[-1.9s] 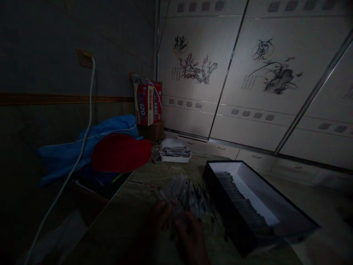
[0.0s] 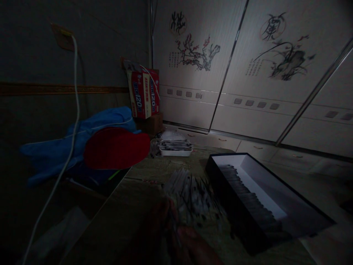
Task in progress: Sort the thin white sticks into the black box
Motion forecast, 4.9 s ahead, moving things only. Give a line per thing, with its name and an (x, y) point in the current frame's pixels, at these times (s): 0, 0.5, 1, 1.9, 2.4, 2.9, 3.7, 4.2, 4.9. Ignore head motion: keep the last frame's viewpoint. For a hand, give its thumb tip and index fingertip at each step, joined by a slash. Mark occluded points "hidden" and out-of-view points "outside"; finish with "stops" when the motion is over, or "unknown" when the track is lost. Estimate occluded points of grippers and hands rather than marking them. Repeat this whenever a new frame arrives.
thin translucent white stick: (173, 219) (173, 215) (172, 211) (177, 207) (176, 208) (176, 209) (176, 210) (175, 208) (175, 207)
left hand: (167, 202)/(173, 210) (172, 205)/(173, 208) (164, 196)/(166, 201) (172, 208)/(182, 198) (171, 195)/(173, 198) (172, 196)/(174, 204) (171, 196)/(172, 205) stops
right hand: (179, 230)/(174, 243) (179, 231)/(175, 247) (182, 229)/(179, 222) (186, 227)/(182, 225) (184, 221)/(181, 224) (187, 218)/(182, 235) (184, 219)/(181, 223) (185, 220)/(184, 215) (186, 221)/(185, 214)

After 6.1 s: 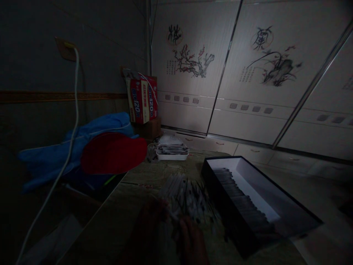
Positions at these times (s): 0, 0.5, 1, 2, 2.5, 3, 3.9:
thin translucent white stick: (170, 212) (171, 213) (188, 212) (151, 194) (183, 197) (198, 212) hidden
left hand: (166, 199)/(165, 211) (166, 199)/(167, 210) (146, 198)/(145, 196) (161, 200)/(161, 204) (186, 202)/(184, 205) (158, 204)/(159, 201) (157, 205)/(161, 203)
right hand: (182, 226)/(178, 222) (181, 224)/(178, 221) (195, 217)/(191, 219) (210, 211)/(206, 207) (205, 209)/(199, 213) (206, 207)/(197, 215) unknown

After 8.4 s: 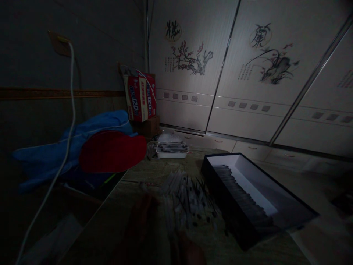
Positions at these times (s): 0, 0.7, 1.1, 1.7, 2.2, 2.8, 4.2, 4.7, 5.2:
thin translucent white stick: hidden (168, 204) (178, 213) (174, 209) (173, 209) (173, 210) (174, 210) (174, 208) (168, 201)
left hand: (156, 196)/(158, 203) (164, 197)/(170, 199) (169, 210)/(177, 199) (170, 198)/(172, 205) (168, 198)/(172, 205) (170, 198)/(173, 205) (170, 198)/(172, 205) (164, 196)/(166, 203) (164, 194)/(168, 203)

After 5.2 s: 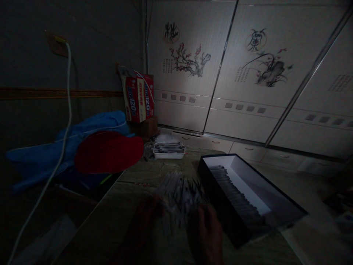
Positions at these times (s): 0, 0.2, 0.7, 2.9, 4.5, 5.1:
thin translucent white stick: (163, 202) (169, 210) (192, 210) (225, 171) hidden hidden
thin translucent white stick: hidden hidden hidden hidden (161, 218) (163, 202)
right hand: (199, 210)/(195, 209) (180, 224)/(176, 223) (195, 212)/(192, 219) (229, 176)/(227, 175) (161, 229)/(157, 231) (180, 215)/(182, 203)

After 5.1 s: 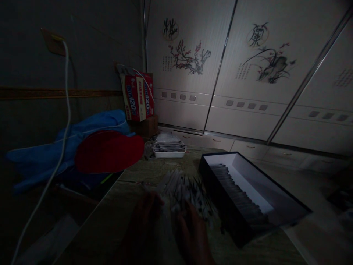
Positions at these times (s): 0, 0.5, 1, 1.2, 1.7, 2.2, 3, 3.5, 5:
thin translucent white stick: (164, 202) (165, 203) (166, 203) (168, 210) stops
right hand: (182, 215)/(184, 203) (183, 221)/(179, 221) (182, 218)/(177, 222) (177, 223)/(176, 218) (178, 218)/(173, 234) (180, 219)/(174, 223) (181, 222)/(175, 220) (178, 220)/(176, 217) (177, 221)/(178, 212)

